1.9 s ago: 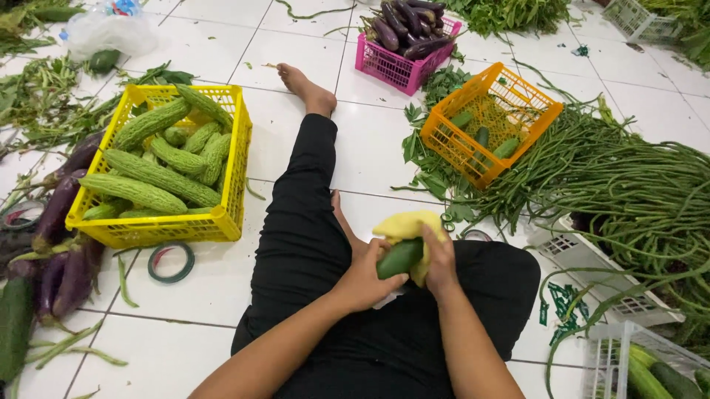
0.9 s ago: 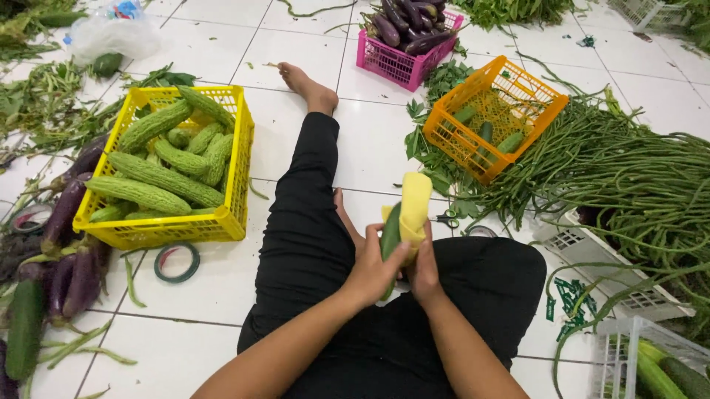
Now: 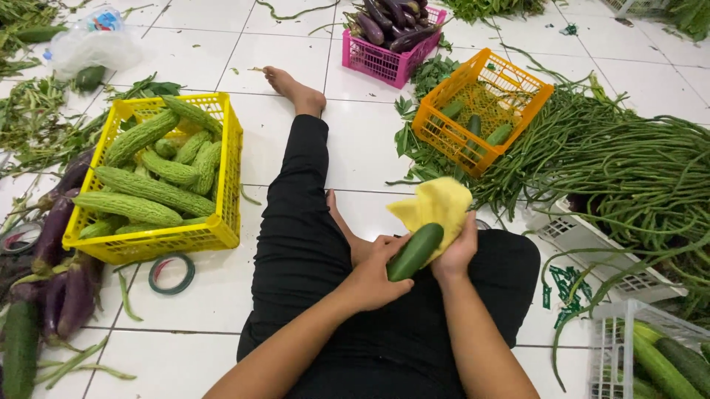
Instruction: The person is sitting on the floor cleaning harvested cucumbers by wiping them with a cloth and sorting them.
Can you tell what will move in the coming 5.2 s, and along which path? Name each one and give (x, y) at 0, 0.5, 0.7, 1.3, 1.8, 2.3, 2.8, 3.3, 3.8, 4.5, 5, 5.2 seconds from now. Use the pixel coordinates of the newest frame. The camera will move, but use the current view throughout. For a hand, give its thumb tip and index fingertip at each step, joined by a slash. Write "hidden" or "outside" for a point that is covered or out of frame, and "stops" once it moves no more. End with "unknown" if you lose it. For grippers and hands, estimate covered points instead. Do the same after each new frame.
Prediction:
yellow cloth: (437, 206) (409, 241) (435, 217) (450, 215) (485, 110) (475, 111) (592, 207) (666, 333) outside outside outside outside
small green cucumber: (415, 252) (398, 225) (422, 229) (441, 187) (482, 89) (468, 117) stops
left hand: (415, 283)/(410, 237) (402, 230)/(395, 202) (422, 252)/(416, 202) (435, 210)/(430, 165) (420, 192)/(422, 187) (420, 195)/(423, 194) (429, 204)/(432, 204) (472, 231)/(476, 223) (519, 253)/(524, 242) (506, 269)/(512, 257) (512, 271)/(520, 258) (511, 270)/(519, 256)
right hand: (474, 219)/(457, 198) (419, 235)/(402, 225) (419, 226)/(429, 215) (431, 212)/(439, 203) (476, 99)/(492, 97) (469, 112)/(479, 105) (616, 202)/(632, 197) outside/(702, 337) outside outside outside outside

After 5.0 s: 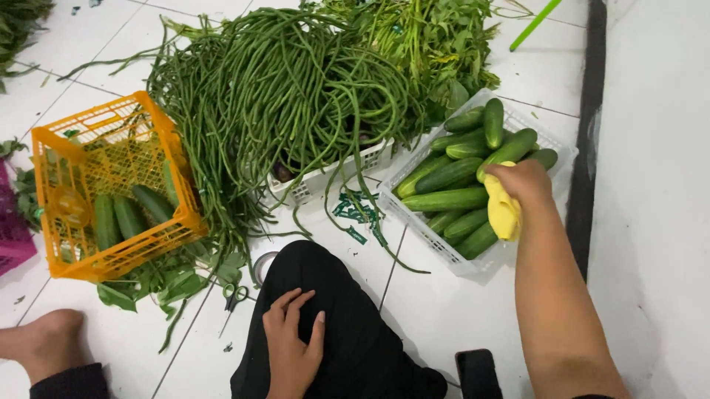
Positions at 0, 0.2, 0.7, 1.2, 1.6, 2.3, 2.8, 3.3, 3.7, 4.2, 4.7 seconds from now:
yellow cloth: (501, 206) (496, 208) (495, 201) (461, 269) (316, 392) outside outside outside outside outside outside
large green cucumber: (508, 153) (510, 157) (514, 154) (460, 176) (240, 387) outside outside outside outside outside outside
left hand: (322, 318)/(313, 296) (321, 319)/(311, 297) (324, 321)/(315, 298) (319, 314)/(315, 293) (240, 363)/(240, 358) outside outside outside outside outside outside
right hand: (489, 170)/(509, 180) (485, 167)/(507, 189) (505, 156)/(506, 173) (458, 226)/(458, 216) outside outside outside outside outside outside outside

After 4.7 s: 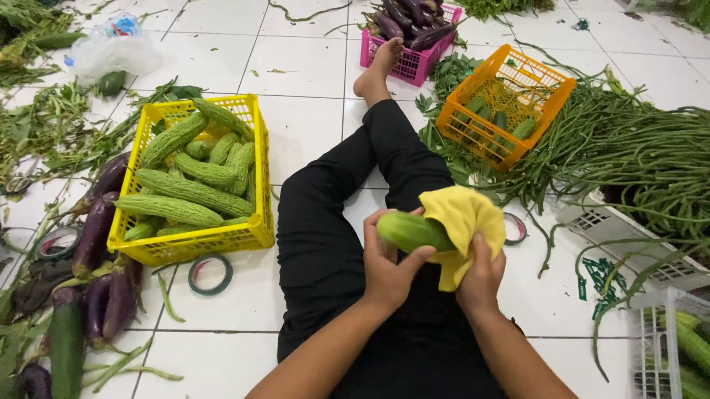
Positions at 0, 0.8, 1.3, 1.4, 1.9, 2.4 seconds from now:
yellow cloth: (464, 224) (468, 221) (378, 218) (391, 212) (368, 201) (423, 204)
large green cucumber: (419, 233) (434, 226) (391, 207) (416, 225) (388, 227) (416, 241)
left hand: (437, 247)/(397, 211) (445, 260)/(441, 224) (377, 230)/(383, 215) (403, 236)/(401, 214) (376, 225)/(368, 205) (421, 259)/(407, 221)
right hand: (478, 235)/(476, 225) (477, 248)/(464, 234) (399, 248)/(406, 205) (416, 219)/(434, 179) (399, 223)/(404, 191) (449, 199)/(449, 201)

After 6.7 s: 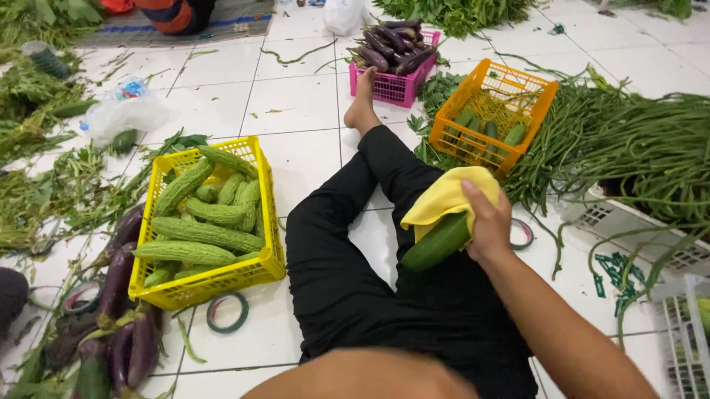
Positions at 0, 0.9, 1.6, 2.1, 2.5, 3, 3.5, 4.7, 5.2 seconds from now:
yellow cloth: (449, 197) (409, 195) (400, 240) (402, 243) (411, 268) (417, 239) (424, 229) (444, 246) (408, 224)
large green cucumber: (437, 242) (401, 243) (376, 233) (359, 232) (381, 227) (403, 241) (410, 242) (426, 260) (387, 256)
left hand: outside (414, 261)/(402, 240) (390, 253)/(386, 232) (386, 244)/(365, 227) (404, 258)/(381, 223) (401, 269)/(396, 228) (404, 278)/(397, 239) (417, 294)/(412, 265) (399, 267)/(390, 238)
right hand: (467, 180)/(472, 181) (413, 212)/(444, 182) (396, 235)/(392, 219) (425, 216)/(434, 198) (406, 224)/(394, 216) (419, 219)/(428, 195) (455, 206)/(442, 193) (465, 202)/(449, 221) (383, 249)/(392, 202)

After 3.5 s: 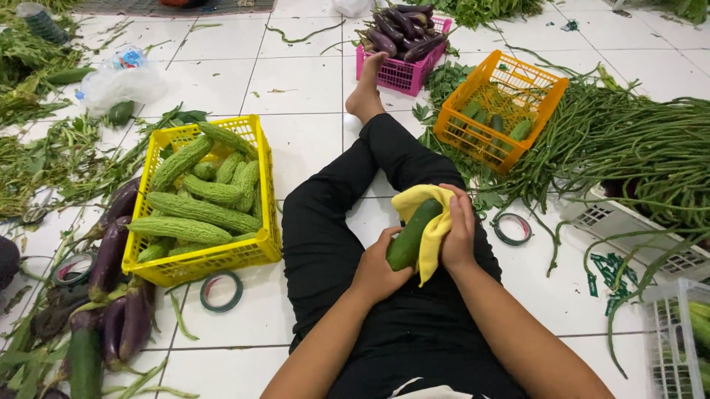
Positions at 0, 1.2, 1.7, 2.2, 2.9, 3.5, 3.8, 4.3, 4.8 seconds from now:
yellow cloth: (428, 222) (449, 239) (414, 215) (433, 218) (443, 233) (430, 213) (423, 214) (430, 211) (384, 212)
large green cucumber: (414, 234) (429, 253) (390, 246) (407, 248) (419, 253) (405, 249) (399, 246) (411, 253) hidden
left hand: (406, 269)/(401, 230) (418, 285)/(415, 257) (401, 259)/(393, 229) (417, 268)/(409, 232) (419, 276)/(415, 241) (419, 268)/(410, 236) (415, 261)/(406, 236) (423, 275)/(413, 237) (411, 258)/(400, 222)
right hand: (461, 199)/(448, 186) (472, 195)/(455, 214) (387, 239)/(398, 193) (446, 201)/(450, 181) (451, 207)/(448, 218) (433, 208)/(452, 172) (431, 209)/(447, 174) (451, 199)/(452, 181) (397, 234)/(400, 194)

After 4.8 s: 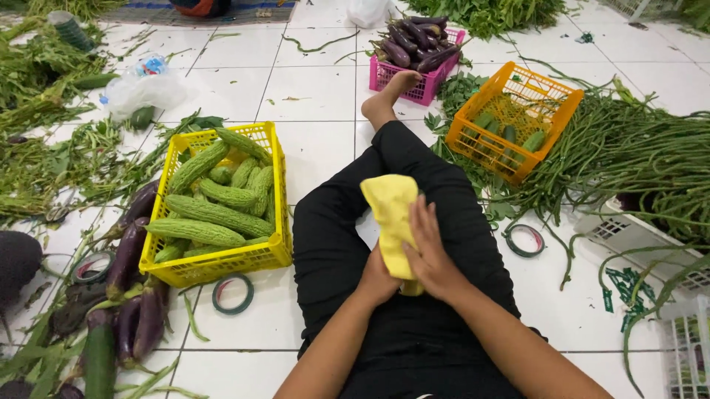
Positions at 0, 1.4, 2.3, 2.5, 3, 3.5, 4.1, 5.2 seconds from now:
yellow cloth: (394, 222) (432, 207) (438, 214) (447, 212) (428, 214) (436, 211) (411, 235) (369, 221)
large green cucumber: hidden (417, 242) (415, 241) (419, 242) (408, 237) (425, 255) (422, 259) hidden
left hand: (420, 268)/(409, 233) (428, 273)/(413, 238) (423, 269)/(412, 238) (427, 272)/(415, 241) (421, 264)/(410, 237) (428, 285)/(423, 253) (429, 283)/(416, 272) (348, 240)/(373, 225)
right hand: (406, 244)/(410, 204) (444, 238)/(445, 210) (438, 227)/(442, 202) (446, 224)/(462, 198) (425, 232)/(431, 202) (453, 218)/(452, 192) (435, 214)/(424, 220) (370, 272)/(366, 232)

